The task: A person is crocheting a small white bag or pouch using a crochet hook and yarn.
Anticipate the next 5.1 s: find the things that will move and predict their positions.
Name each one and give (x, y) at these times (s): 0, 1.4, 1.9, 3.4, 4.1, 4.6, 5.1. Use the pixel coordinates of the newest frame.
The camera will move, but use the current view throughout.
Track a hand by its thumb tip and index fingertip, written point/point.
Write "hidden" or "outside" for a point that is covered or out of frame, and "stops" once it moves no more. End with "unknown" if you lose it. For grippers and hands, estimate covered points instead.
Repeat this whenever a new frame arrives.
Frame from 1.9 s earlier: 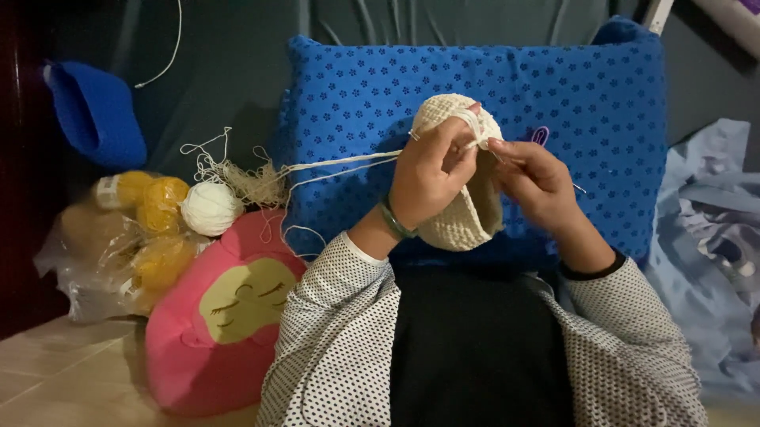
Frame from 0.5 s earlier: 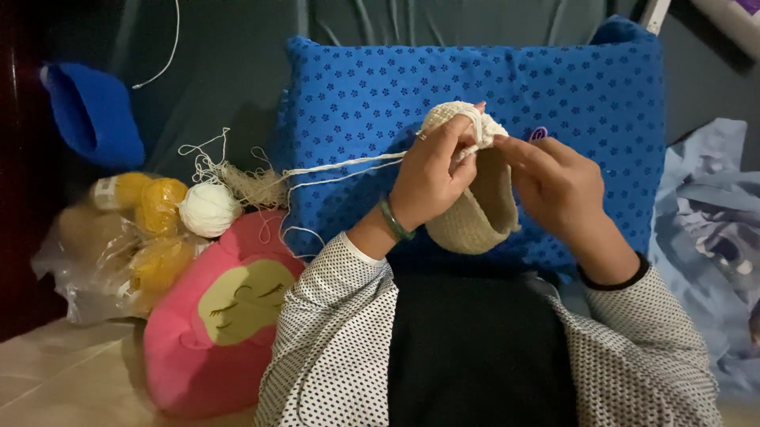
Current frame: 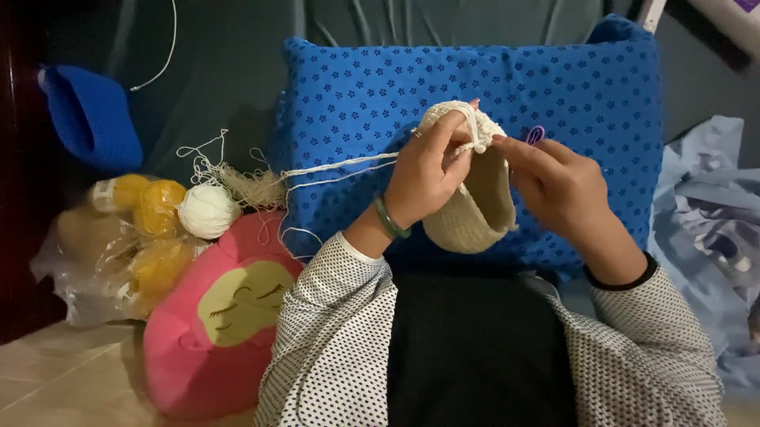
crochet hook with pink handle: hidden hidden (484, 140) hidden hidden (528, 151) (512, 161)
left hand: (472, 151)/(471, 115) (469, 148)/(456, 83) (470, 149)/(456, 110) (463, 160)/(473, 70) (497, 156)/(508, 136) (487, 155)/(495, 101) (486, 165)/(492, 77)
right hand: (520, 160)/(496, 142) (518, 159)/(490, 143) (493, 152)/(482, 142) (514, 176)/(500, 141) (519, 157)/(511, 141) (521, 157)/(521, 127) (516, 174)/(511, 155)

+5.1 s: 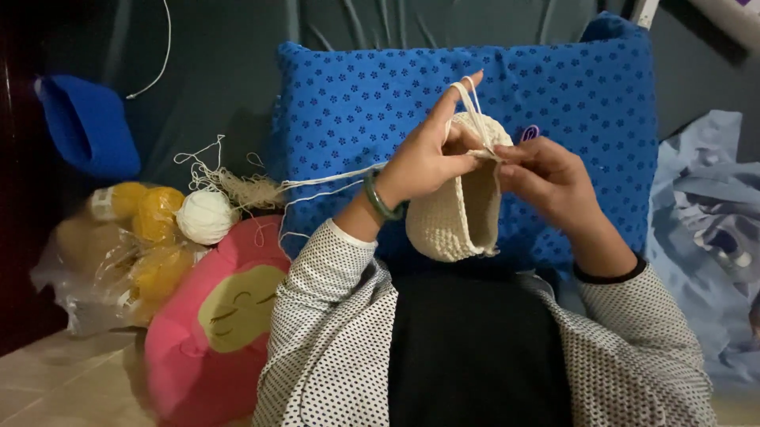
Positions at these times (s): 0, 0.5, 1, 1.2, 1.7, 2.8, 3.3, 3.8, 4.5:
cream crocheted pouch: (457, 193) (462, 191) (470, 183) (469, 183) (463, 182) (465, 202) (454, 207) (468, 206) (449, 222)
left hand: (475, 165)/(477, 76) (479, 156)/(477, 82) (480, 155)/(486, 141) (486, 156)/(483, 148) (480, 169)/(485, 145) (459, 173)/(459, 93) (457, 167)/(470, 89) (477, 155)/(470, 126) (473, 163)/(466, 92)
right hand: (506, 172)/(499, 154) (516, 172)/(492, 151) (510, 176)/(486, 160) (505, 179)/(485, 157) (498, 184)/(483, 168) (490, 183)/(488, 162) (497, 174)/(477, 148) (494, 158)/(486, 132) (503, 164)/(510, 141)

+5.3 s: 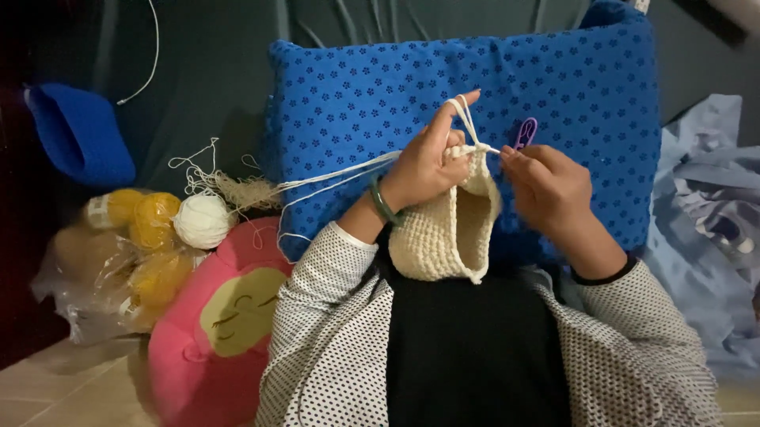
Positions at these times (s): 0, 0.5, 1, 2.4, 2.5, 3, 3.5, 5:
cream crocheted pouch: (448, 219) (426, 221) (435, 223) (434, 225) (434, 225) (434, 223) (432, 223) (447, 165)
crochet hook with pink handle: (499, 152) (498, 160) (492, 161) (497, 170) (498, 175) (497, 163) (485, 156) (482, 162)
left hand: (464, 160)/(471, 89) (456, 161)/(488, 99) (470, 165)/(482, 94) (463, 169)/(490, 114) (463, 172)/(491, 119) (466, 173)/(490, 131) (466, 169)/(485, 110) (449, 150)/(465, 130)
right hand: (508, 156)/(505, 157) (509, 163)/(500, 169) (498, 166)/(494, 173) (510, 171)/(507, 180) (514, 178)/(509, 182) (507, 173)/(494, 157) (495, 163)/(487, 156) (496, 173)/(473, 122)

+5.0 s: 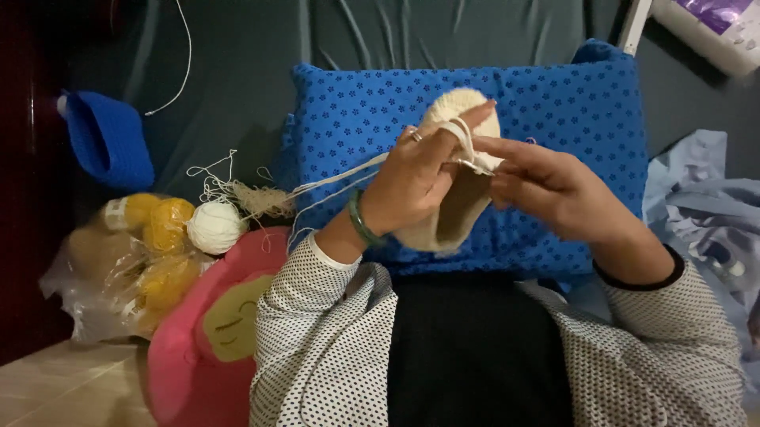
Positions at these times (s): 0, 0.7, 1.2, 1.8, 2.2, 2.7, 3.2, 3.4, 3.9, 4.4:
cream crocheted pouch: (455, 176) (464, 230) (467, 234) (471, 229) (480, 119) (469, 144) (473, 140) (452, 142) (442, 205) (438, 204)
crochet hook with pink handle: (488, 173) (494, 175) (503, 166) (512, 177) (486, 137) (476, 148) (480, 155) (493, 156) (486, 170) (487, 175)
left hand: (457, 162)/(472, 142) (471, 166)/(494, 103) (469, 173)/(500, 114) (475, 177)/(502, 135) (468, 142)/(471, 123) (454, 159)/(449, 103) (450, 180)/(423, 120) (442, 195)/(445, 146) (421, 161)/(432, 144) (403, 158)/(386, 167)
right hand: (501, 184)/(480, 136) (510, 178)/(493, 158) (520, 174)/(508, 171) (518, 189)/(511, 176) (496, 141)/(476, 117) (488, 158)/(474, 131) (453, 187)/(474, 146) (468, 181)/(487, 164) (471, 192)/(467, 180) (474, 199)/(468, 191)

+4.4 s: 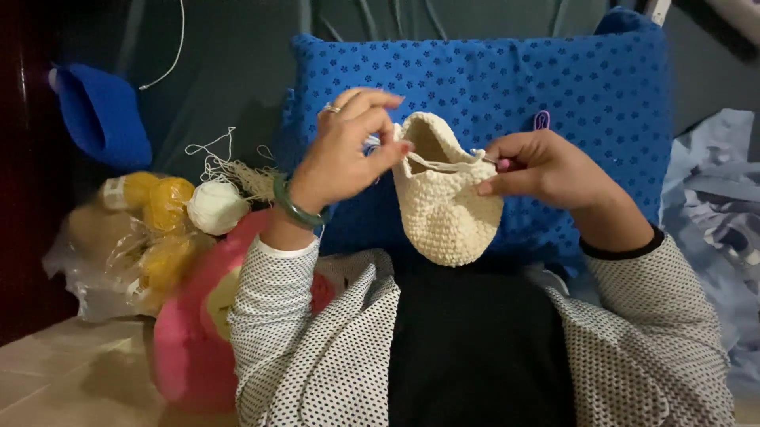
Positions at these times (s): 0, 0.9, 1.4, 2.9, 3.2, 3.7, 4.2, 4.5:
cream crocheted pouch: (448, 193) (444, 197) (439, 193) (466, 115) stops
crochet hook with pink handle: (501, 164) (493, 168) (495, 175) (495, 133) (502, 132) (492, 151) (485, 144) (489, 151)
left hand: (412, 145)/(394, 155) (463, 185)/(466, 127) (413, 147)/(440, 157) (444, 145)/(440, 135) (441, 141)/(446, 129) (435, 159)/(430, 153) (464, 153)/(442, 150) (467, 153)/(448, 150)
right hand: (485, 189)/(480, 180) (481, 192)/(476, 187) (478, 198)/(476, 194) (477, 154)/(499, 82) (484, 146)/(517, 78) (466, 156)/(503, 111) (492, 148)/(491, 128) (484, 159)/(485, 142)

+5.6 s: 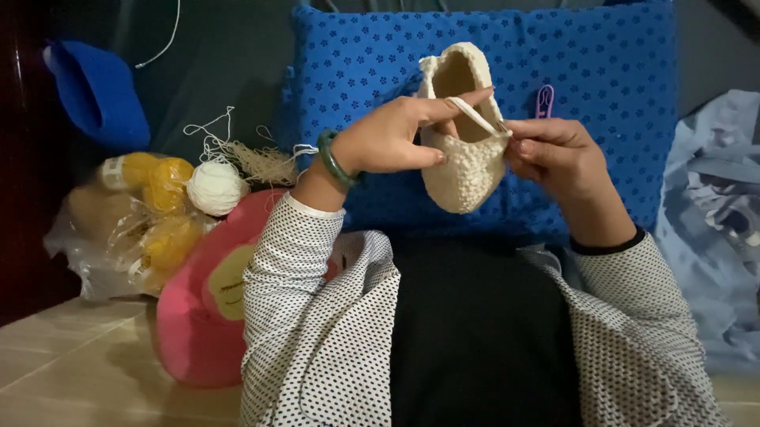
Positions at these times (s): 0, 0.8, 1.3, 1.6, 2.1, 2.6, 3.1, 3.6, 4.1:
cream crocheted pouch: (462, 130) (462, 139) (456, 135) (454, 135) (455, 136) (452, 141) (453, 141) (452, 150) (460, 135)
crochet hook with pink handle: (508, 134) (509, 143) (500, 139) (499, 144) (499, 142) (488, 146) (495, 155) (481, 169) (482, 164)
left hand: (440, 155)/(484, 98) (462, 180)/(471, 155) (479, 178)/(477, 144) (476, 175)/(472, 148) (478, 164)/(481, 140) (469, 171)/(480, 119) (473, 163)/(480, 140) (462, 179)/(462, 171) (468, 170)/(478, 172)
right hand: (523, 145)/(512, 119) (522, 160)/(513, 135) (511, 159)/(502, 130) (509, 160)/(501, 130) (509, 157)/(498, 126) (501, 154)/(485, 124) (511, 163)/(503, 135) (534, 174)/(494, 167) (535, 176)/(493, 161)

